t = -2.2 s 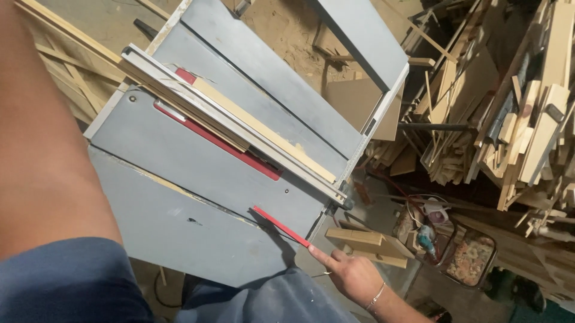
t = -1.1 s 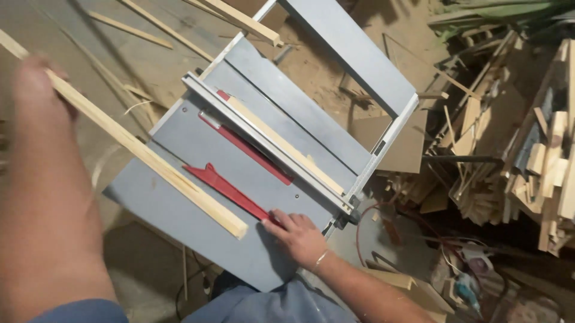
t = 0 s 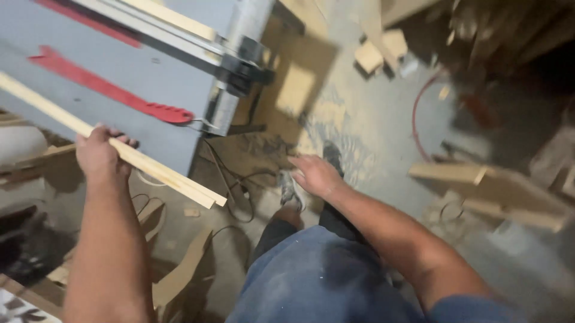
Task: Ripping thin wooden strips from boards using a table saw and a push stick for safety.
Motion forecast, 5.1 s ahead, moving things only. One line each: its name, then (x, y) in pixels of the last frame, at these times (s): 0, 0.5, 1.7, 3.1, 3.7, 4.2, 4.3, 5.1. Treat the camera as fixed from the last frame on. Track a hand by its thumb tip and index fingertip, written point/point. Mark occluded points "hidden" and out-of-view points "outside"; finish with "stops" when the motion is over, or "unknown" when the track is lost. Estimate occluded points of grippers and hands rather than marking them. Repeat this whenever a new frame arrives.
long straight wooden strip: (63, 115) (120, 143) (120, 144) outside outside outside outside outside
thin tapered wooden strip: (59, 120) (124, 147) (121, 149) outside outside outside outside outside
left hand: (105, 133)/(98, 132) (105, 126)/(111, 130) (111, 126)/(115, 132) (139, 147)/(163, 155) (128, 113)/(144, 119) (117, 125)/(132, 146) (104, 120)/(121, 143) (23, 103)/(41, 100)
right hand: (292, 174)/(289, 159) (211, 148)/(215, 116) (222, 137)/(240, 123) (242, 191)/(246, 179) (221, 161)/(230, 153) (261, 172)/(267, 158) (271, 170)/(273, 145) (319, 133)/(332, 134)

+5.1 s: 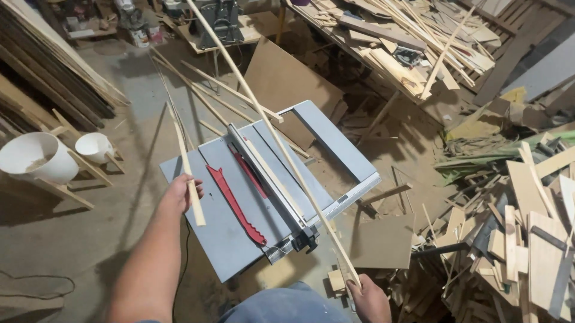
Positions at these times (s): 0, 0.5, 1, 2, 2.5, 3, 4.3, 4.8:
long straight wooden strip: (271, 129) (253, 134) (241, 146) (266, 136) (273, 138) (281, 134) (257, 139) (239, 171)
left hand: (191, 177)/(199, 182) (252, 223)/(253, 224) (256, 158)/(257, 164) (277, 160)/(280, 157) (304, 191)/(301, 194) (312, 203)/(315, 201) (298, 199)/(309, 208) (213, 151)/(235, 164)
right hand: (349, 281)/(351, 287) (341, 290)/(339, 296) (358, 307)/(359, 320) (395, 291)/(396, 300) (362, 276)/(369, 288) (347, 253)/(343, 270) (317, 241)/(318, 259) (330, 290)/(336, 294)

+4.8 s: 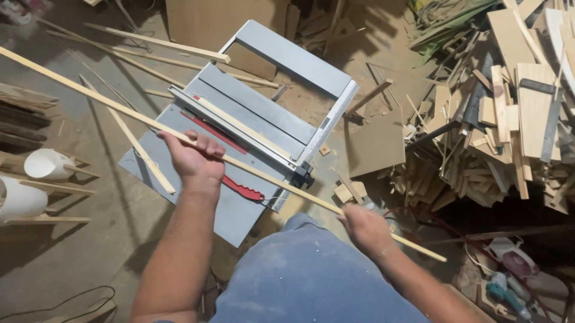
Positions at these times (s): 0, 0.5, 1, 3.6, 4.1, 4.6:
long straight wooden strip: (198, 146) (207, 135) (224, 92) (268, 130) stops
left hand: (158, 134)/(192, 138) (189, 131)/(215, 134) (288, 152)/(287, 148) unknown
right hand: (340, 218)/(346, 219) (368, 239)/(377, 243) (343, 187)/(346, 190) unknown

